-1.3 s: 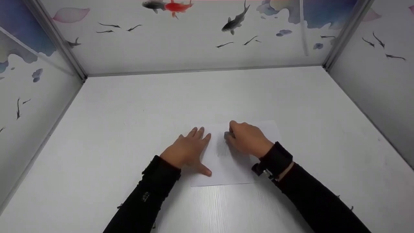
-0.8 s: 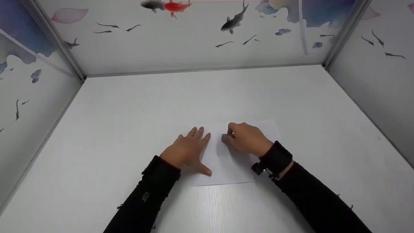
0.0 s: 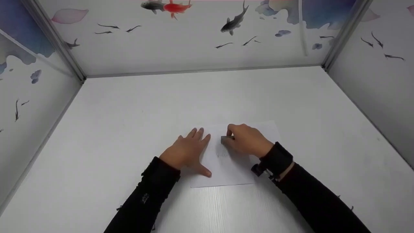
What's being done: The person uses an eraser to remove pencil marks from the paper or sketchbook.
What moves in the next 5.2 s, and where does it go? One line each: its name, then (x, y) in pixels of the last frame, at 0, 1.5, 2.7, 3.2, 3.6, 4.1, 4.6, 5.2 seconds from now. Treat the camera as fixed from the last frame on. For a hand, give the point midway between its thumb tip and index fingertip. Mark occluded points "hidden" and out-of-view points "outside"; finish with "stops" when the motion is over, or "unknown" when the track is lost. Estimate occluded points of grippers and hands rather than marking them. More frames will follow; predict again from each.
gray eraser: (224, 140) (225, 138) (222, 141) (223, 141) (219, 145) (218, 144) (217, 147) (217, 150)
right hand: (229, 140) (228, 141) (225, 142) (226, 144) (225, 144) (222, 147) (220, 152) (220, 153)

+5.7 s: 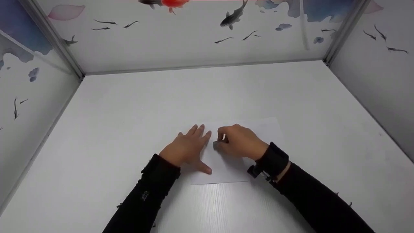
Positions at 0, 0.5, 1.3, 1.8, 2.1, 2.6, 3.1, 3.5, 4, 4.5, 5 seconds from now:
gray eraser: (217, 145) (215, 146) (216, 146) (218, 144) (218, 144) (219, 143) (217, 150) (220, 142) (219, 146) (222, 140) (226, 135)
right hand: (220, 149) (219, 150) (220, 149) (222, 148) (222, 148) (223, 148) (222, 149) (223, 145) (224, 144) (226, 142) (228, 139)

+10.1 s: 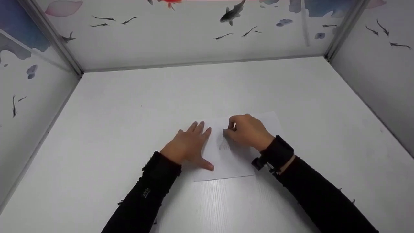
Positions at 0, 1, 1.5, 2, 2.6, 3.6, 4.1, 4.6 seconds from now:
gray eraser: (226, 133) (222, 140) (225, 135) (225, 134) (220, 145) (224, 137) (218, 148) (219, 145)
right hand: (230, 135) (228, 139) (229, 138) (229, 137) (226, 145) (227, 140) (224, 146) (223, 147)

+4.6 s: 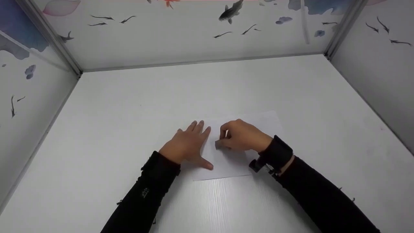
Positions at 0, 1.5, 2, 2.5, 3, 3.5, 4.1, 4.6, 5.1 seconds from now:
gray eraser: (219, 144) (218, 147) (219, 146) (232, 128) (229, 132) (222, 141) (228, 130) (222, 136) (227, 129)
right hand: (223, 146) (222, 148) (225, 149) (235, 129) (232, 135) (229, 138) (231, 134) (228, 136) (230, 130)

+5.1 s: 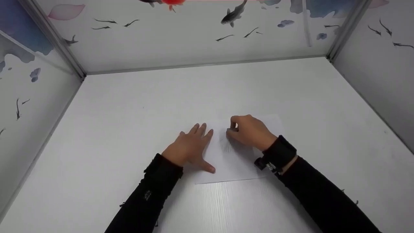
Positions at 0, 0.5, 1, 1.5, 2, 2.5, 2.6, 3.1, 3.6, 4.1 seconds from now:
gray eraser: (230, 131) (230, 133) (227, 136) (232, 130) (229, 134) (229, 131) (226, 134) (232, 130) (225, 140) (230, 133)

